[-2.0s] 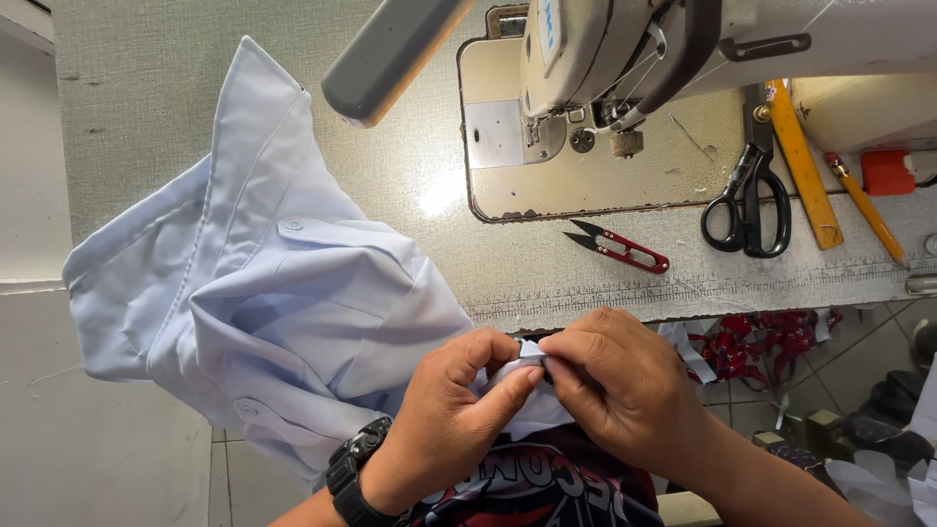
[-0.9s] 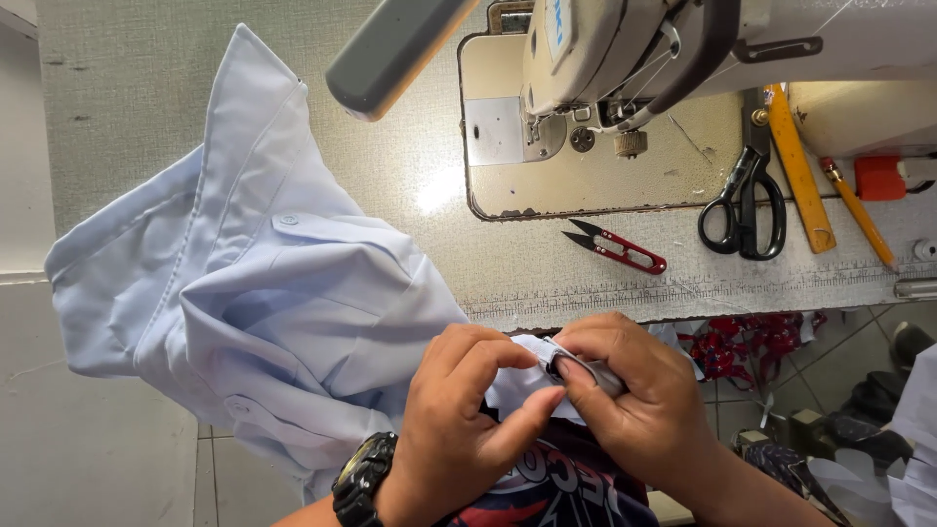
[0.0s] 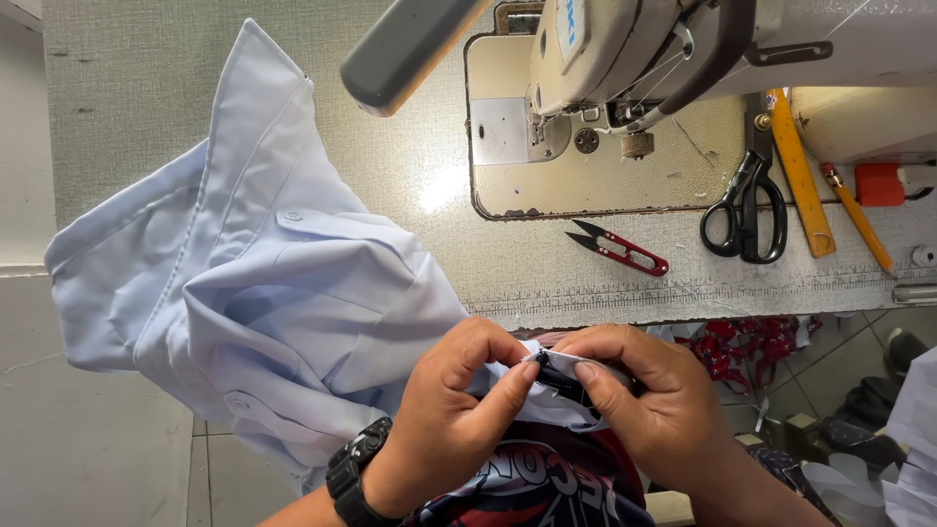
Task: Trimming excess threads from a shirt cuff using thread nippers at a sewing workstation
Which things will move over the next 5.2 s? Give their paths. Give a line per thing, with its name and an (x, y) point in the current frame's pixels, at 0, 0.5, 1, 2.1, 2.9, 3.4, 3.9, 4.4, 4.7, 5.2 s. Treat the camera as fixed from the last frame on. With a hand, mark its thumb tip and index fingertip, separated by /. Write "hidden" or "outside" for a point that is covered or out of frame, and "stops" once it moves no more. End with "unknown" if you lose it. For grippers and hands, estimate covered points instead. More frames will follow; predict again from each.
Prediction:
light blue shirt cuff with sleeve fabric: (553, 381) (550, 378) (554, 379) (554, 373) (554, 372) (551, 373) (554, 344) (534, 329) (512, 374) (476, 322)
left hand: (530, 365)/(518, 376) (530, 365)/(519, 377) (532, 372)/(522, 378) (542, 382)/(531, 381) (539, 380)/(529, 379) (532, 371)/(523, 376) (490, 340)/(488, 346) (451, 349)/(406, 266) (472, 383)/(501, 324) (441, 379)/(385, 272)
right hand: (582, 368)/(559, 363) (574, 371)/(555, 360) (581, 365)/(567, 354) (578, 366)/(565, 348) (573, 369)/(561, 343) (574, 360)/(562, 344) (605, 351)/(578, 301) (608, 353)/(598, 298) (531, 364)/(526, 308) (531, 328)/(526, 304)

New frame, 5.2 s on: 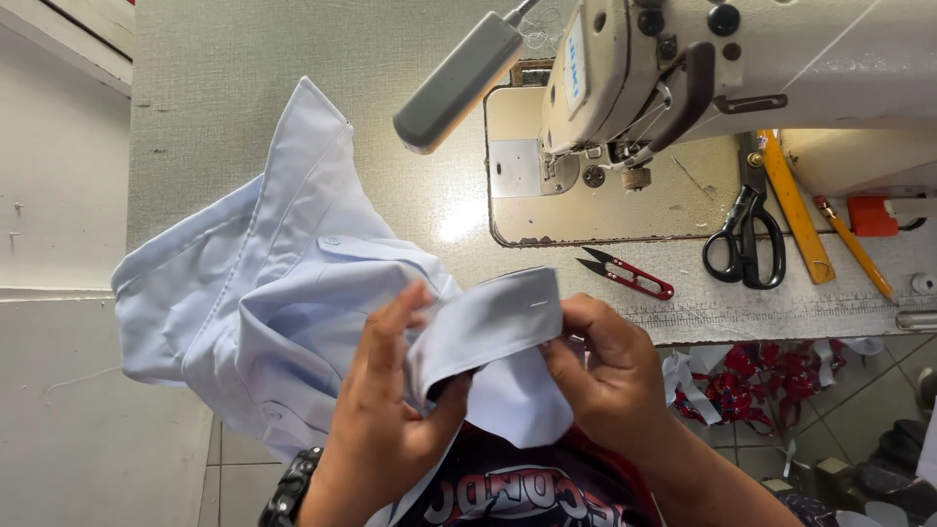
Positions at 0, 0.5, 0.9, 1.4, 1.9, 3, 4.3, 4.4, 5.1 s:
light blue shirt cuff with sleeve fabric: (495, 334) (500, 403) (523, 423) (502, 413) (506, 414) (504, 414) (504, 412) (504, 412) (509, 401)
left hand: (463, 385)/(416, 286) (477, 366)/(471, 372) (493, 379)/(489, 379) (490, 362)/(488, 372) (502, 376)/(498, 383) (483, 356)/(487, 358) (481, 351)/(490, 367) (483, 354)/(490, 369) (482, 373)/(472, 377)
right hand: (545, 341)/(540, 319) (516, 373)/(505, 368) (524, 385)/(518, 390) (492, 422)/(536, 391) (499, 428)/(532, 387) (540, 384)/(538, 385) (539, 375)/(546, 375) (545, 373)/(556, 371) (543, 382)/(540, 389)

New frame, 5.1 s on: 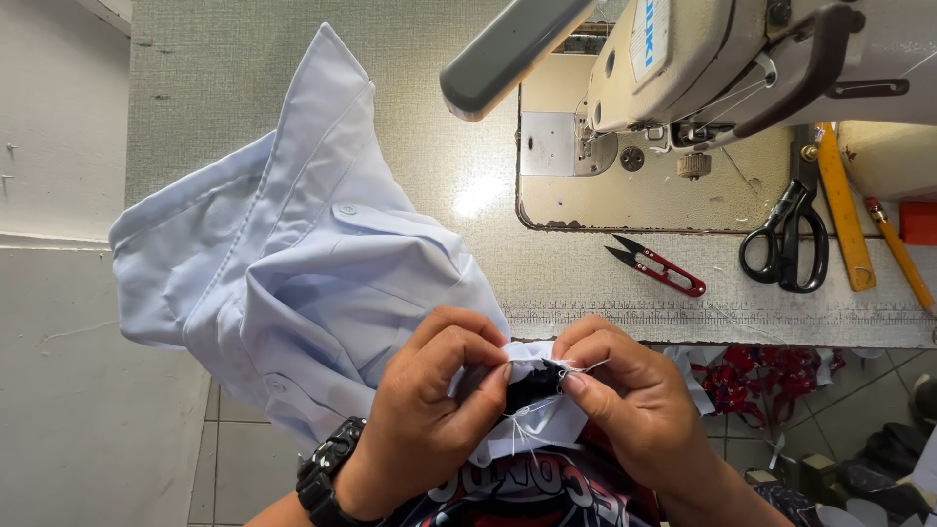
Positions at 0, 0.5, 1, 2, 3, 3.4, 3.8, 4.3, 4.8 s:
light blue shirt cuff with sleeve fabric: (533, 398) (527, 405) (533, 411) (528, 401) (528, 406) (518, 422) (531, 407) (530, 394) (525, 442)
left hand: (506, 367)/(496, 371) (512, 389)/(514, 381) (510, 397)/(500, 408) (517, 413)/(516, 395) (520, 416)/(523, 410) (517, 412)/(518, 414) (519, 416)/(515, 411) (529, 448)/(523, 425) (528, 416)/(526, 410)
right hand: (570, 380)/(565, 386) (547, 397)/(541, 395) (539, 413)/(543, 374) (548, 406)/(538, 410) (540, 409)/(543, 416) (545, 414)/(546, 415) (545, 418)/(544, 416) (552, 454)/(557, 428) (548, 416)/(549, 425)

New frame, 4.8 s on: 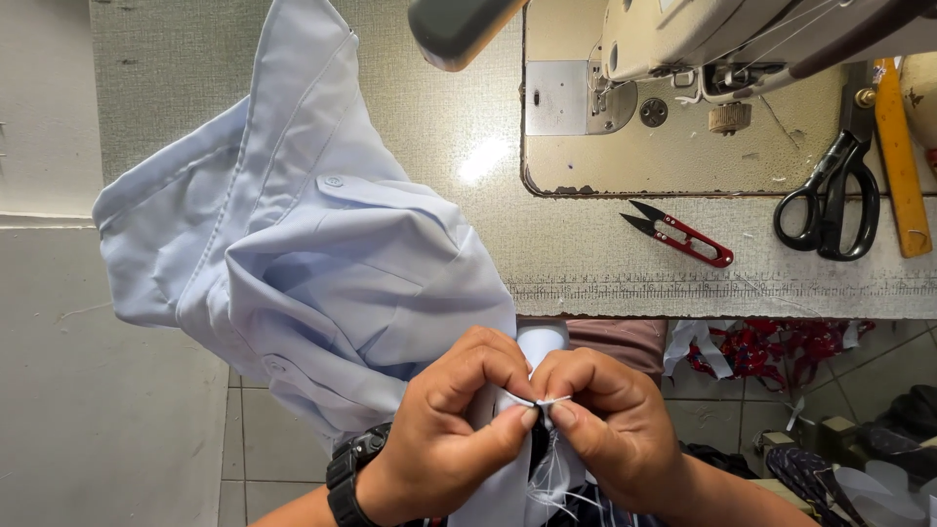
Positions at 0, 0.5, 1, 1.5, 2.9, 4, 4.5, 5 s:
light blue shirt cuff with sleeve fabric: (530, 436) (531, 426) (540, 417) (548, 411) (548, 401) (550, 423) (573, 399) (575, 400)
red thread nippers: (681, 234) (681, 234) (690, 212) (641, 319) (624, 394) (639, 382) (617, 402) (624, 402)
left hand: (533, 410)/(531, 402) (537, 382)/(527, 379) (538, 388)/(527, 384) (548, 380)/(542, 375) (556, 395)/(556, 387) stops
right hand: (556, 407)/(557, 415) (558, 390)/(554, 379) (680, 220)/(684, 194) (631, 326)/(613, 304) (618, 403)/(602, 380) (589, 387)/(588, 399) (607, 412)/(619, 377) (628, 414)/(615, 381)

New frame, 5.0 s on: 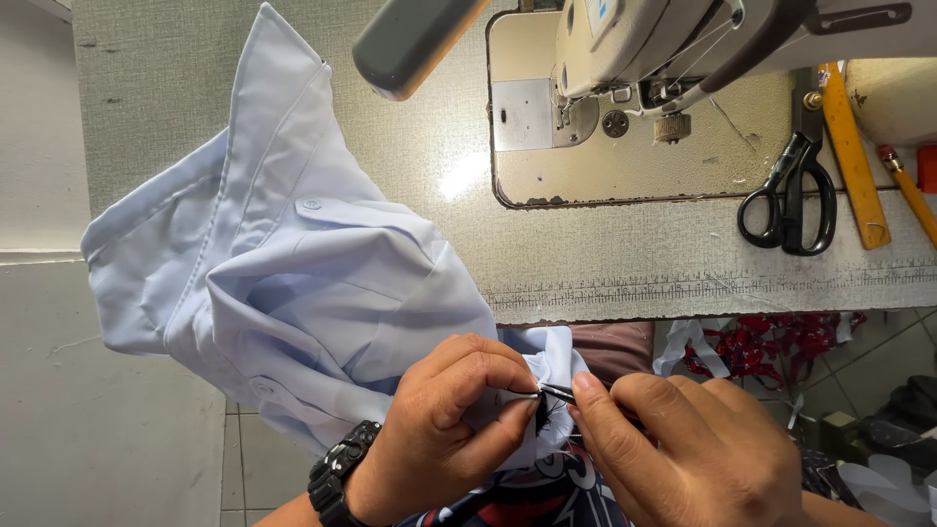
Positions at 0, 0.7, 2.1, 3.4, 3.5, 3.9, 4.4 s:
light blue shirt cuff with sleeve fabric: (545, 401) (540, 398) (529, 391) (517, 301) (520, 296) (518, 294) (528, 327)
red thread nippers: (580, 398) (631, 234) (663, 213) stops
left hand: (534, 397)/(528, 390) (521, 393)/(517, 386) (523, 407)/(526, 362) (503, 376)/(512, 304) (498, 334)/(482, 328) (498, 348)/(492, 336) (453, 381)/(437, 392)
right hand: (591, 411)/(579, 380) (611, 237)/(628, 215) (569, 378)/(543, 346) (648, 286)/(638, 273) (658, 289)/(645, 273) (545, 361)/(538, 300) (657, 290)/(630, 279)

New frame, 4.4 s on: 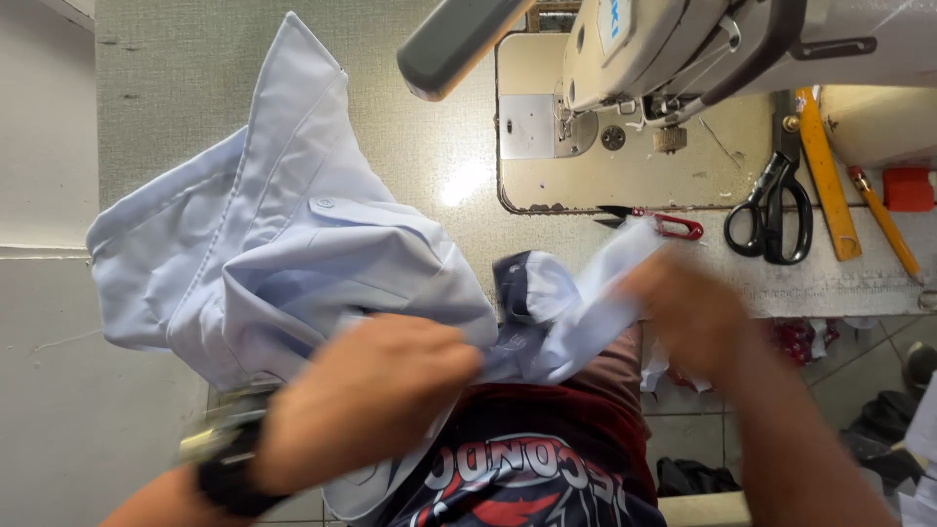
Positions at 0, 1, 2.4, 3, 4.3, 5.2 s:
light blue shirt cuff with sleeve fabric: (524, 334) (528, 335) (539, 361) (546, 361) (525, 309) (517, 316)
red thread nippers: (656, 224) (656, 224) (656, 224) (656, 224) (619, 361) (611, 358)
left hand: (454, 381)/(439, 392) (527, 352)/(496, 349) (528, 386)/(542, 378) (538, 395)/(540, 397) (555, 367)/(562, 357) (565, 377)/(569, 363)
right hand: (643, 302)/(618, 291) (568, 340)/(555, 323) (565, 372)/(550, 364) (594, 399)/(602, 391) (634, 380)/(633, 349) (631, 381)/(608, 346)

